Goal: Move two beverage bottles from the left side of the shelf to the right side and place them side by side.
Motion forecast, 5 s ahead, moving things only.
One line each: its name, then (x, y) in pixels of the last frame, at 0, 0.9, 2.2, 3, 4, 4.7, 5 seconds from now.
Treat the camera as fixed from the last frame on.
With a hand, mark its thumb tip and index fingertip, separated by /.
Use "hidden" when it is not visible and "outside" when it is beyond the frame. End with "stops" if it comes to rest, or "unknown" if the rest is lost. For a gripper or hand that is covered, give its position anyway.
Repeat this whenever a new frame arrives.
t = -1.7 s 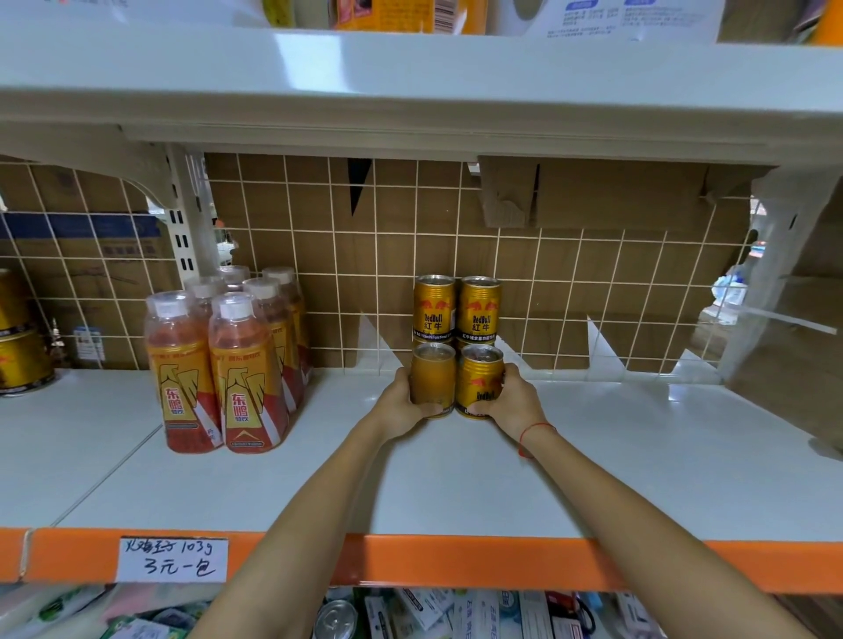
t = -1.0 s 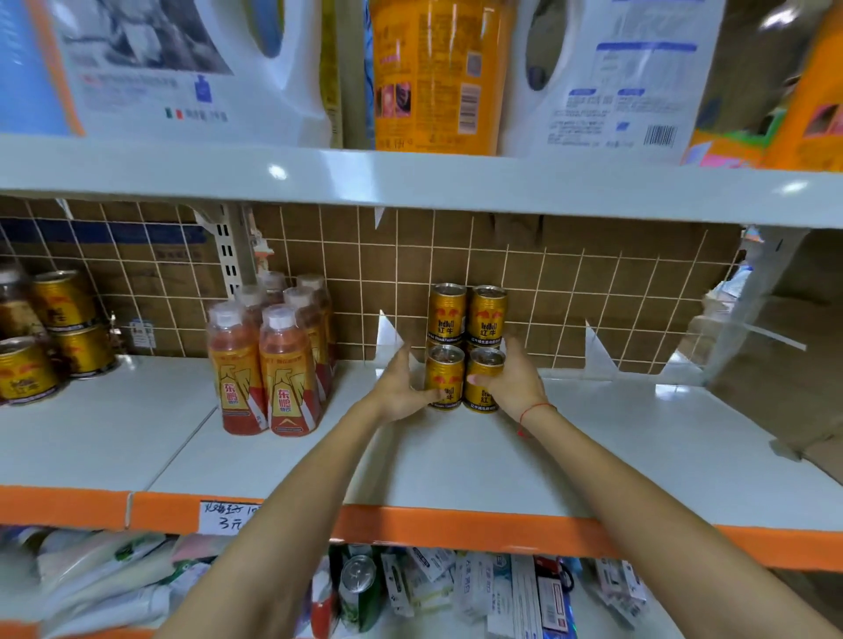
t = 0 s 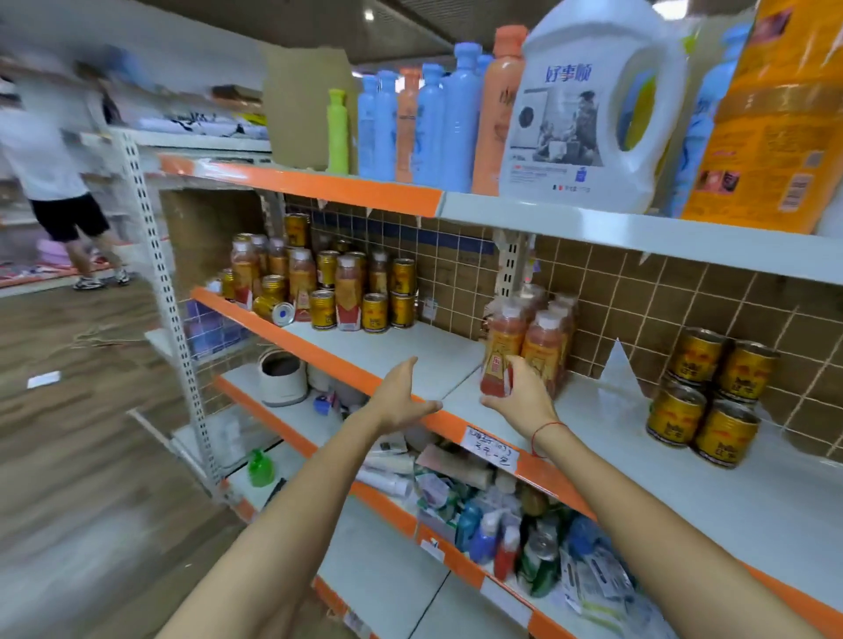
orange drink bottle with clear cap: (303, 283) (303, 283) (303, 283) (304, 286) (306, 287) (287, 263) (293, 275)
left hand: (442, 400)/(414, 352) (264, 332)/(254, 302) (297, 274)/(300, 251) (306, 259)/(302, 245) (315, 287)/(295, 269) (295, 262)/(274, 240) (302, 274)/(280, 252)
right hand: (476, 400)/(502, 363) (330, 321)/(349, 299) (340, 267)/(347, 255) (334, 263)/(338, 253) (328, 297)/(355, 278) (332, 281)/(363, 259) (338, 298)/(370, 271)

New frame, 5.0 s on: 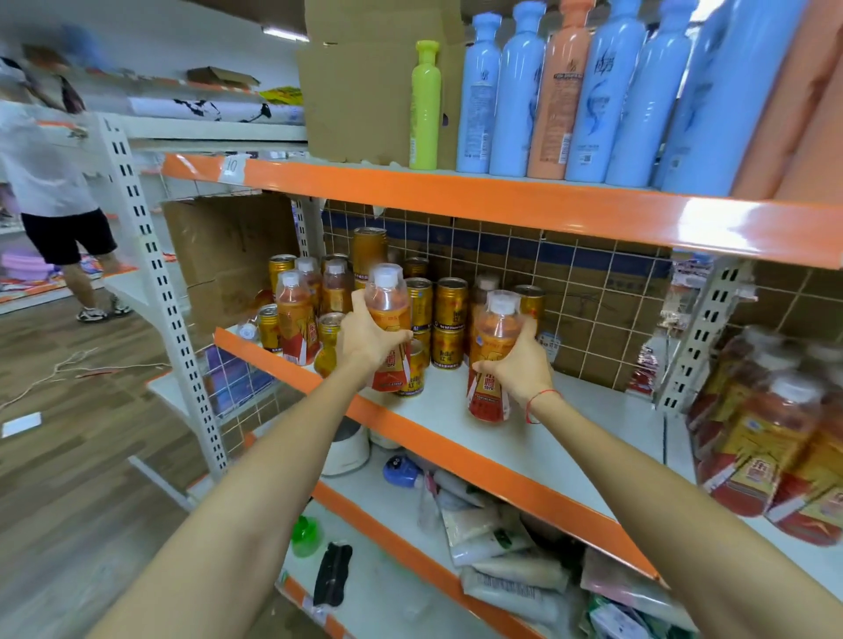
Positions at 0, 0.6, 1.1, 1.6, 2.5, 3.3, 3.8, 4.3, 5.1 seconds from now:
orange drink bottle with clear cap: (389, 328) (482, 378) (646, 417) (732, 464) (733, 474) (754, 473) stops
orange drink bottle with clear cap: (494, 357) (614, 428) outside outside outside outside outside outside outside
left hand: (412, 329)/(372, 296) (511, 387)/(468, 340) (690, 435)/(634, 371) (789, 487)/(721, 412) (761, 549)/(708, 463) (766, 544)/(735, 464) (768, 540)/(735, 459) (770, 542)/(737, 462) (773, 545)/(738, 466)
right hand: (472, 364)/(512, 318) (584, 431)/(644, 383) (799, 505)/outside outside (832, 601)/outside (817, 580)/outside stops

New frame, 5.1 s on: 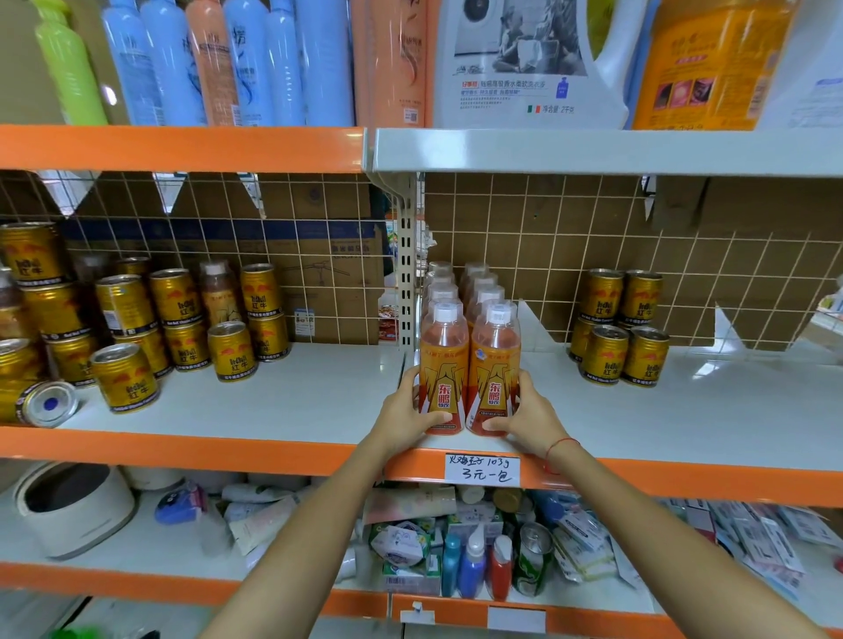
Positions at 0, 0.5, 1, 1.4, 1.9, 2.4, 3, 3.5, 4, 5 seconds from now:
left hand: (451, 413)/(428, 366) (453, 404)/(407, 350) (378, 402)/(328, 350) (192, 442)/(157, 380) outside outside outside outside outside outside
right hand: (480, 422)/(502, 373) (475, 400)/(504, 346) (474, 396)/(537, 334) (392, 386)/(446, 314) (156, 419)/(208, 336) (93, 379)/(118, 321) outside/(9, 319) outside outside/(8, 307) outside

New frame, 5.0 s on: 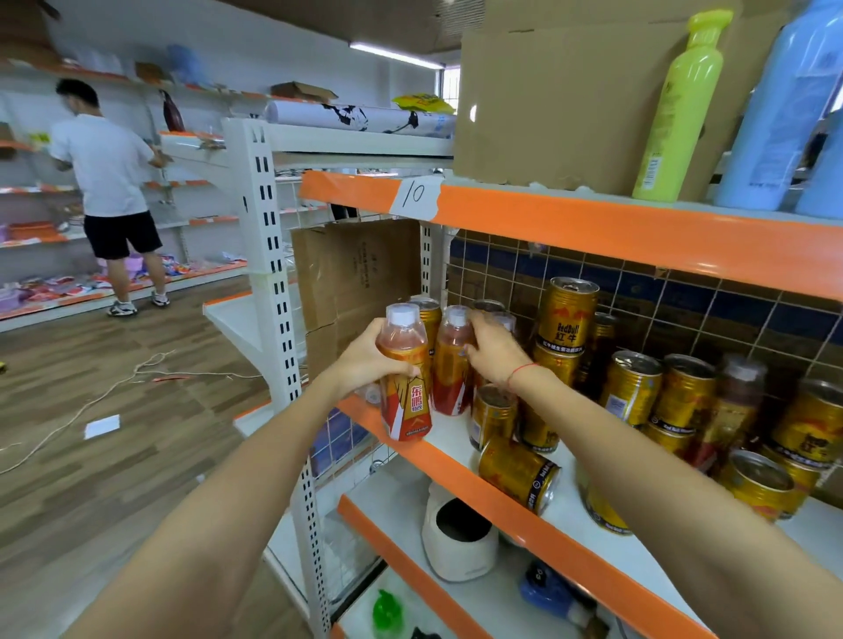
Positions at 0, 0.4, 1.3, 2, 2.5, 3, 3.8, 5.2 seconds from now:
orange drink bottle with clear cap: (404, 373) (398, 377) (401, 385) (416, 386) (413, 385) (407, 385) (407, 402) hidden
orange drink bottle with clear cap: (453, 362) (451, 364) (451, 385) (458, 379) (459, 383) (456, 393) (492, 383) hidden
left hand: (418, 369)/(402, 325) (412, 374)/(398, 330) (416, 385)/(403, 337) (432, 385)/(417, 338) (427, 383)/(414, 337) (419, 385)/(405, 338) (421, 402)/(408, 349) unknown
right hand: (464, 342)/(462, 310) (447, 331)/(442, 300) (431, 317)/(445, 317) (443, 323)/(461, 335) (446, 361)/(459, 326) (438, 402)/(463, 338) (466, 382)/(515, 339) unknown

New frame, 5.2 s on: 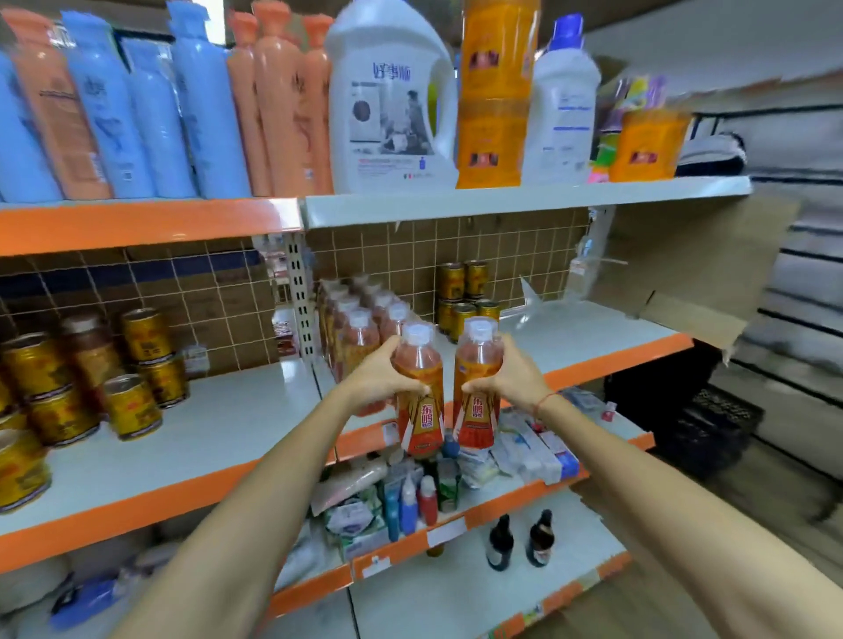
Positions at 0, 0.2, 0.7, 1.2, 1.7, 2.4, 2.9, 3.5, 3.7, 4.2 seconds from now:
orange drink bottle with clear cap: (419, 391) (453, 369) (464, 342) (449, 343) (451, 344) (430, 336) (413, 329) (401, 321) stops
orange drink bottle with clear cap: (477, 383) (506, 367) (505, 334) (479, 335) (482, 334) (466, 330) (446, 323) (431, 315) (428, 313) (425, 309)
left hand: (431, 389)/(409, 339) (464, 369)/(449, 321) (474, 343)/(464, 305) (467, 342)/(442, 306) (472, 330)/(449, 289) (444, 325)/(432, 283) (419, 313)/(415, 287) (404, 309)/(403, 281) (404, 307)/(401, 282) (399, 300)/(399, 273)
right hand: (460, 387)/(480, 346) (492, 369)/(511, 332) (499, 339)/(507, 303) (481, 339)/(478, 304) (486, 331)/(475, 279) (470, 330)/(456, 281) (449, 319)/(437, 274) (433, 311)/(421, 270) (430, 309)/(419, 269) (426, 304)/(419, 266)

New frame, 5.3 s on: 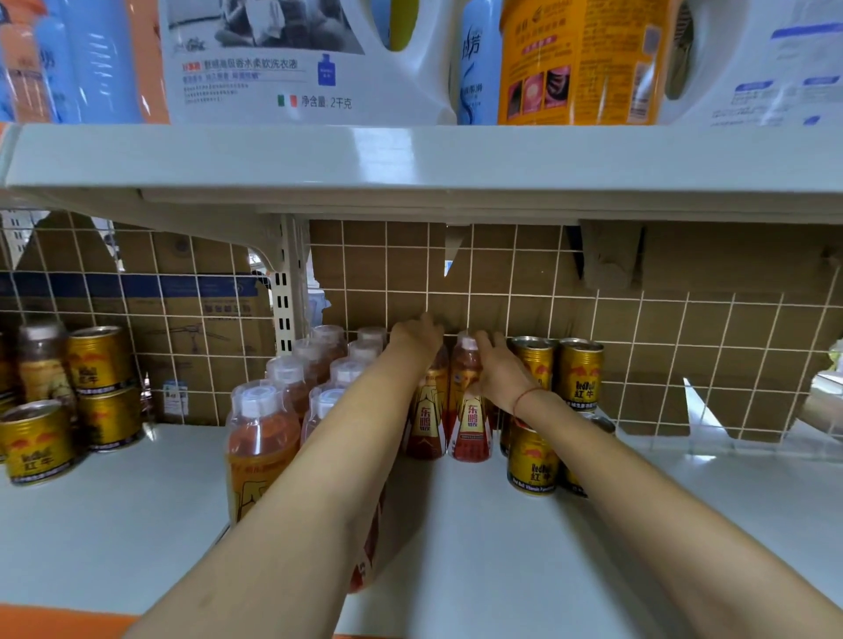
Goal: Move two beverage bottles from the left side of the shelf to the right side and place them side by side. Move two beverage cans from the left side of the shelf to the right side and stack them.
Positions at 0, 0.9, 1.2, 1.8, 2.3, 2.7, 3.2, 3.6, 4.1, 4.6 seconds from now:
left hand: (421, 367)/(434, 330) (437, 388)/(438, 321) (443, 415)/(438, 339) (430, 472)/(423, 370) (41, 629)/(70, 472) outside outside outside outside outside
right hand: (466, 392)/(469, 335) (475, 399)/(482, 327) (488, 424)/(497, 341) (468, 471)/(485, 372) (256, 560)/(293, 425) outside outside (7, 485)/(43, 404) (5, 463)/(31, 401) (2, 459)/(26, 396)

